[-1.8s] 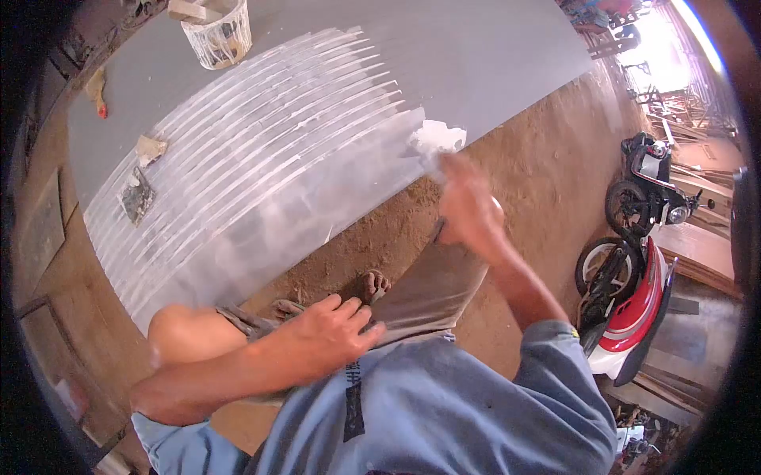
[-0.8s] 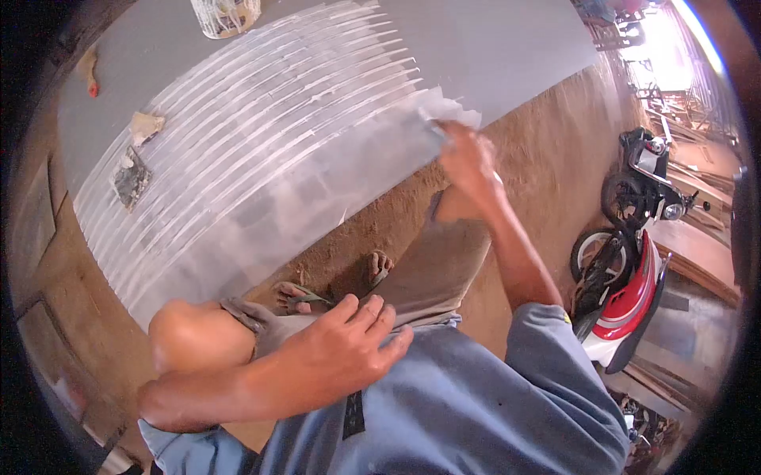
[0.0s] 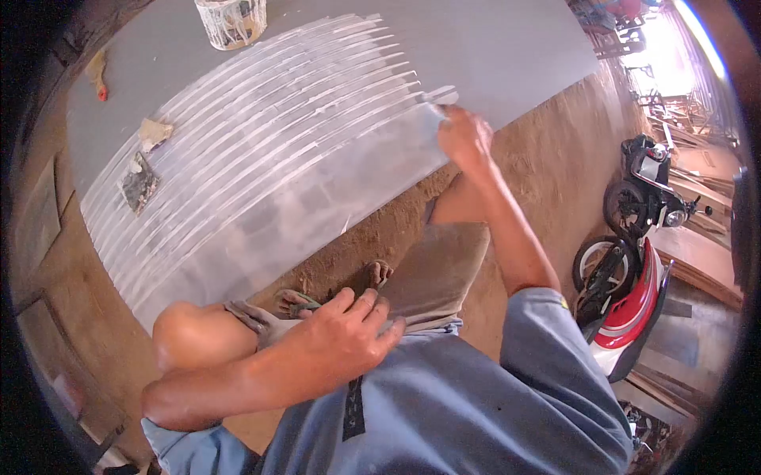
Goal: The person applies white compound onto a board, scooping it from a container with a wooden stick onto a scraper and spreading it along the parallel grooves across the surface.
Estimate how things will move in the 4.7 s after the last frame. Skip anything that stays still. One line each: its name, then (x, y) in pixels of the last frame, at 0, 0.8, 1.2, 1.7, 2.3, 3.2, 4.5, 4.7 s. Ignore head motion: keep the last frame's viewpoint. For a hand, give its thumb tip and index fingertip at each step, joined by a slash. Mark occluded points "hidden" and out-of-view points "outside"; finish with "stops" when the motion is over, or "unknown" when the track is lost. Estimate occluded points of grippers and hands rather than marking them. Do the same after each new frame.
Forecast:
flat metal scraper: (438, 114) (451, 149) (391, 141) (305, 194) outside (433, 4) outside outside
left hand: (372, 346)/(392, 324) (380, 333)/(403, 311) (372, 325)/(381, 313) (383, 346)/(381, 336) (374, 332)/(385, 316) outside outside/(175, 3) outside/(157, 0)
right hand: (449, 125)/(443, 111) (469, 172)/(456, 151) (416, 161)/(400, 142) (323, 203)/(308, 194) outside (444, 22)/(427, 21) outside outside

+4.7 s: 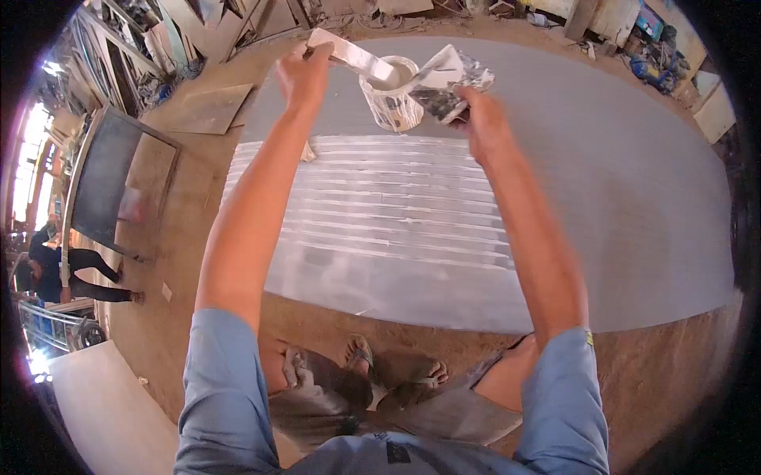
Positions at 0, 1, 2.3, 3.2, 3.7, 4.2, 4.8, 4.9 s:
flat metal scraper: (449, 84) (383, 81) (437, 81) (391, 81) (499, 110) (507, 157) (505, 168) (506, 178)
flat wooden stick: (353, 56) (340, 30) (374, 36) (361, 26) (391, 50) (375, 57) stops
left hand: (328, 44)/(327, 49) (316, 29)/(306, 15) (356, 24)/(352, 31) (338, 18)/outside (381, 43)/(377, 32) (275, 146)/(276, 122) (403, 292)/(432, 260) (411, 304)/(439, 276)
right hand: (456, 84)/(450, 87) (387, 78)/(388, 77) (442, 86)/(439, 85) (398, 84)/(396, 80) (514, 113)/(504, 111) (521, 172)/(509, 147) (527, 185)/(508, 163) (529, 196)/(508, 174)

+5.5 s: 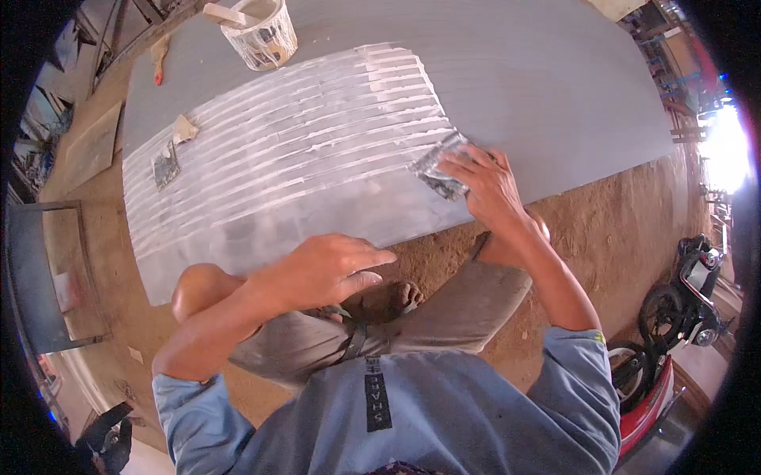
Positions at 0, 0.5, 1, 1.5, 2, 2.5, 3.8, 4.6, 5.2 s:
flat metal scraper: (442, 166) (421, 59) (428, 79) (466, 168) (459, 58) (454, 72) (465, 106) (492, 186) (433, 71)
left hand: (373, 281)/(391, 259) (367, 259)/(386, 236) (368, 262)/(383, 238) (373, 264)/(389, 245) (369, 241)/(385, 220) (376, 260)/(390, 241) (371, 265)/(385, 243) (383, 268)/(397, 250) (380, 248)/(396, 226)
right hand: (477, 183)/(444, 165) (442, 69)/(421, 50) (452, 91)/(427, 75) (491, 187)/(467, 163) (479, 72)/(462, 50) (480, 86)/(457, 67) (489, 116)/(461, 97) (508, 210)/(487, 179) (457, 80)/(434, 60)

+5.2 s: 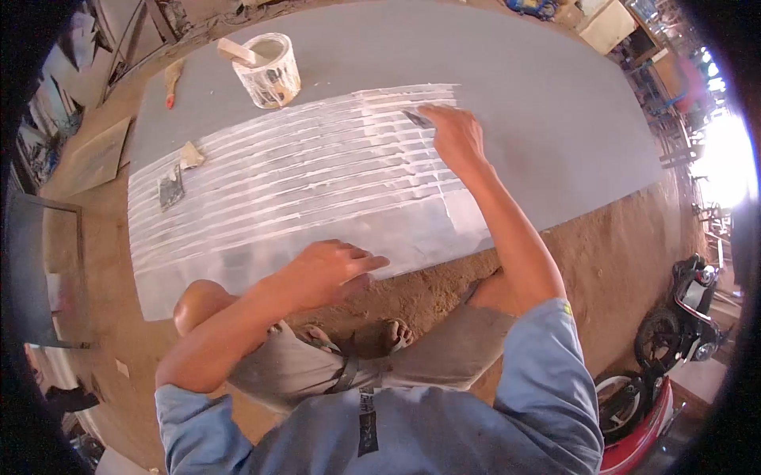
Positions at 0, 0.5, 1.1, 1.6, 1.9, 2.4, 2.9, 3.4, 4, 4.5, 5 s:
flat metal scraper: (422, 118) (381, 101) (391, 125) (403, 154) (410, 179) (418, 196) (437, 217) (450, 111) (444, 125) (461, 163) (480, 219)
left hand: (367, 281)/(382, 262) (360, 282)/(380, 259) (360, 284)/(377, 263) (356, 291)/(376, 270) (359, 299)/(380, 281) (359, 292)/(375, 275) (366, 299)/(381, 283) (362, 270)/(375, 251) (359, 279)/(373, 259) (362, 288)/(375, 268) (364, 296)/(379, 279)
right hand: (444, 126)/(423, 107) (401, 107)/(382, 98) (412, 132)/(393, 121) (425, 163)/(404, 150) (434, 181)/(410, 168) (436, 202)/(415, 185) (465, 227)/(438, 211) (473, 121)/(450, 106) (469, 131)/(444, 119) (486, 174)/(459, 156) (502, 235)/(479, 212)

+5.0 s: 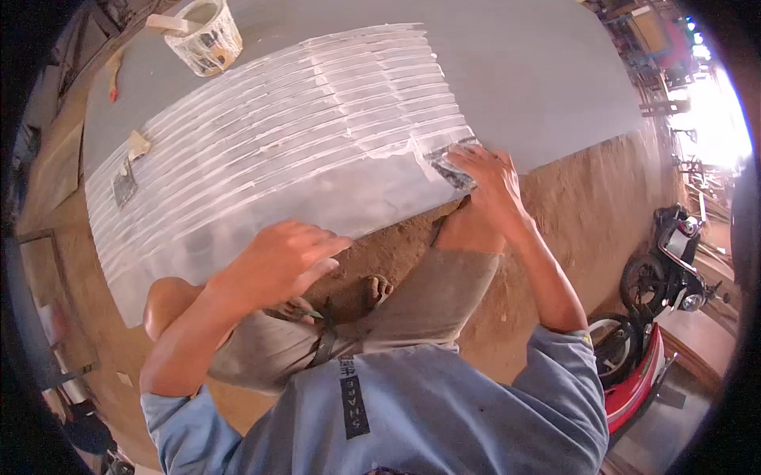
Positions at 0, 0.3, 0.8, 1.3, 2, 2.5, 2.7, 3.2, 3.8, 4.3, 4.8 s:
flat metal scraper: (454, 164) (493, 127) (426, 37) (427, 39) (447, 68) (462, 96) (468, 110) (486, 150) (424, 36) (429, 47) (436, 55)
left hand: (331, 266)/(345, 244) (333, 272)/(348, 249) (319, 243)/(335, 215) (313, 245)/(329, 217) (318, 250)/(334, 222) (325, 252)/(343, 225) (328, 253)/(346, 228) (332, 260)/(349, 236) (324, 236)/(335, 209) (315, 234)/(326, 210) (322, 238)/(334, 212)
right hand: (480, 180)/(452, 157) (512, 149)/(492, 125) (449, 44)/(427, 26) (449, 46)/(426, 31) (473, 80)/(443, 58) (488, 113)/(461, 89) (494, 129)/(466, 101) (510, 173)/(485, 144) (445, 36)/(422, 24) (453, 52)/(431, 44) (461, 61)/(437, 51)

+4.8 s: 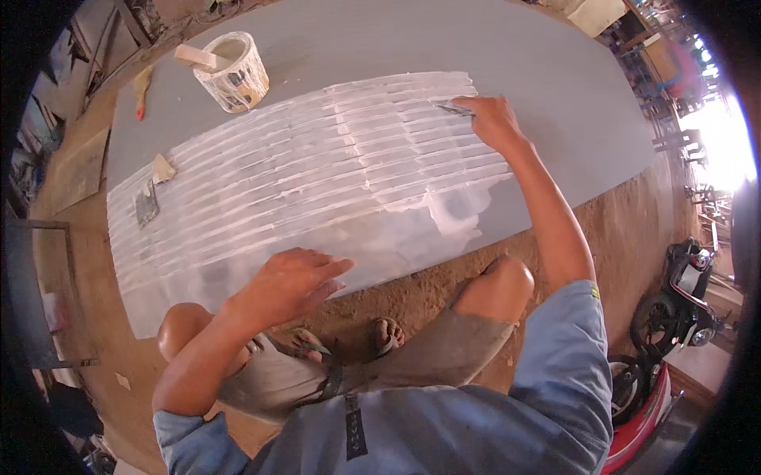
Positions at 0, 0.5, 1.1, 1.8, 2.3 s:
flat metal scraper: (454, 108) (474, 147) (486, 182) (504, 234) (463, 206)
left hand: (336, 288)/(349, 264) (337, 292)/(352, 269) (336, 298)/(349, 276) (336, 329)/(357, 305) (308, 366)/(338, 346)
right hand: (478, 114)/(456, 103) (497, 153)/(472, 138) (508, 197)/(483, 172) (524, 245)/(508, 220) (469, 221)/(472, 207)

